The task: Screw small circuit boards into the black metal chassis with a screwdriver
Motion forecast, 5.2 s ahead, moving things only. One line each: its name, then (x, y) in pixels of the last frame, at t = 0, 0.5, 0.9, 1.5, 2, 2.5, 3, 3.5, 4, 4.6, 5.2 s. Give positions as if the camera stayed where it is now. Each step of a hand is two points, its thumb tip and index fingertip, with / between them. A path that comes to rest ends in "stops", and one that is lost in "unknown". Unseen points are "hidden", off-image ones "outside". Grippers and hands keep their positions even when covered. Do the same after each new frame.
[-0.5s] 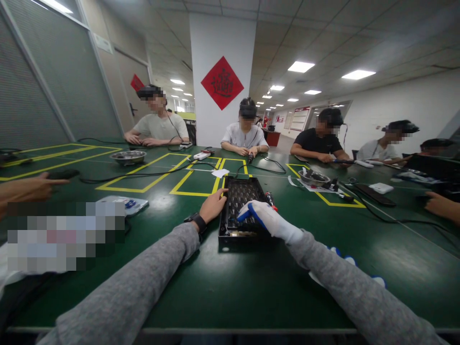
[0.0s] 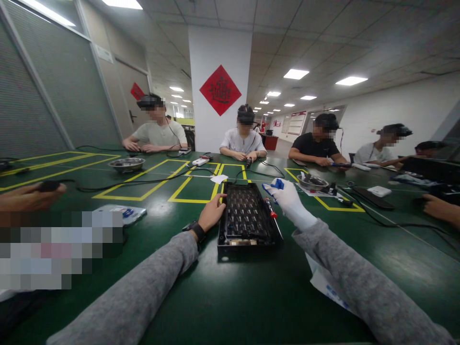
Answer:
left hand: (224, 204)/(227, 196) (224, 204)/(229, 201) (226, 201)/(228, 201) (241, 206)/(239, 216) (241, 204)/(238, 213) (240, 206)/(239, 211) (240, 208)/(241, 209) (237, 205)/(237, 207) (239, 208)/(239, 209) (224, 198)/(221, 208) (225, 199)/(224, 211)
right hand: (265, 183)/(273, 190) (239, 212)/(237, 206) (231, 210)/(234, 208) (243, 207)/(244, 209) (243, 207)/(244, 205) (241, 210)/(241, 205) (241, 212)/(247, 210) (246, 205)/(250, 207) (242, 207)/(242, 206) (234, 229)/(234, 229) (230, 236)/(229, 235)

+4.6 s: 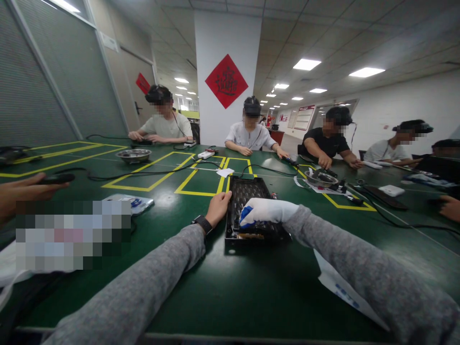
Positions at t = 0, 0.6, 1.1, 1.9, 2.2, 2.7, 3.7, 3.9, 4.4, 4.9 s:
red and black screwdriver: (282, 202) (282, 202) (282, 202) (282, 202) (282, 202) (282, 198) (265, 180) (260, 185) (265, 184) (268, 184)
left hand: (232, 191)/(229, 202) (233, 193)/(231, 205) (234, 193)/(232, 204) (234, 193)/(231, 204) (233, 194)/(229, 205) (234, 195)/(228, 205) (247, 217)/(249, 223) (248, 216)/(250, 222) (249, 218)/(248, 221) (250, 223)/(247, 223)
right hand: (244, 223)/(243, 223) (239, 230)/(238, 229) (239, 229)/(239, 229) (240, 231)/(240, 231) (256, 197)/(259, 197) (276, 197)/(283, 202) (257, 185)/(252, 181) (260, 186)/(248, 187) (262, 187)/(254, 185) (260, 189)/(252, 188)

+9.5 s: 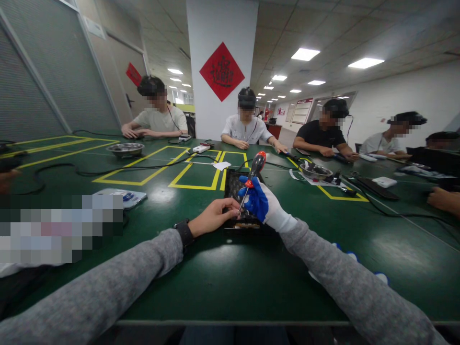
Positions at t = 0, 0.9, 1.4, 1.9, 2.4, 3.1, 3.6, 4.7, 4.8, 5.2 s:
left hand: (241, 212)/(240, 214) (240, 211)/(242, 215) (231, 199)/(226, 215) (233, 200)/(232, 218) (234, 202)/(233, 222) (231, 199)/(234, 219) (233, 200)/(236, 220) (240, 209)/(241, 214) stops

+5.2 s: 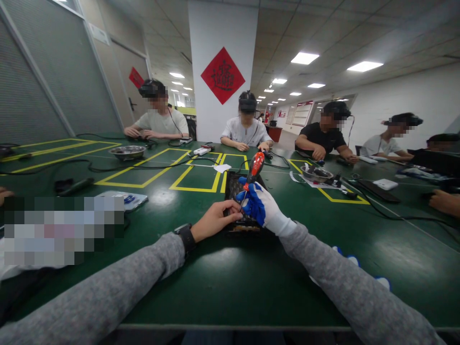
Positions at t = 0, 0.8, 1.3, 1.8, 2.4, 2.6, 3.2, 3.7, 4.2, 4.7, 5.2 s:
red and black screwdriver: (252, 176) (254, 179) (251, 178) (254, 178) (271, 177) stops
left hand: (242, 215)/(241, 215) (242, 215)/(242, 216) (242, 215)/(242, 214) (241, 214)/(243, 213) (240, 209)/(238, 207) (238, 209)/(229, 213) (238, 210)/(226, 214) (239, 213)/(239, 204) (238, 211)/(237, 209) stops
right hand: (251, 186)/(244, 180) (252, 184)/(244, 180) (252, 185)/(244, 180) (252, 183)/(244, 181) (266, 179)/(261, 179) (269, 181)/(265, 185) (265, 181)/(263, 187) (271, 178)/(262, 179) stops

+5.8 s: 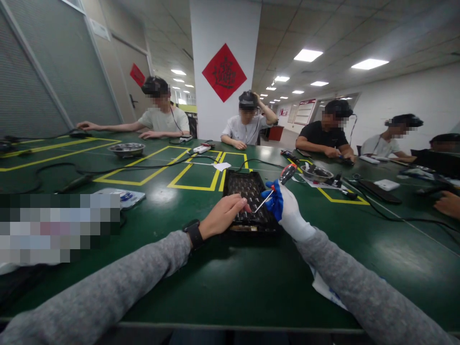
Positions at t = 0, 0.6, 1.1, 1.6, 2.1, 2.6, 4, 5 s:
left hand: (245, 200)/(251, 213) (240, 201)/(248, 217) (240, 201)/(248, 218) (241, 202)/(248, 219) (244, 215)/(250, 210) (247, 212)/(248, 214) (247, 215)/(244, 215) (245, 217)/(244, 215)

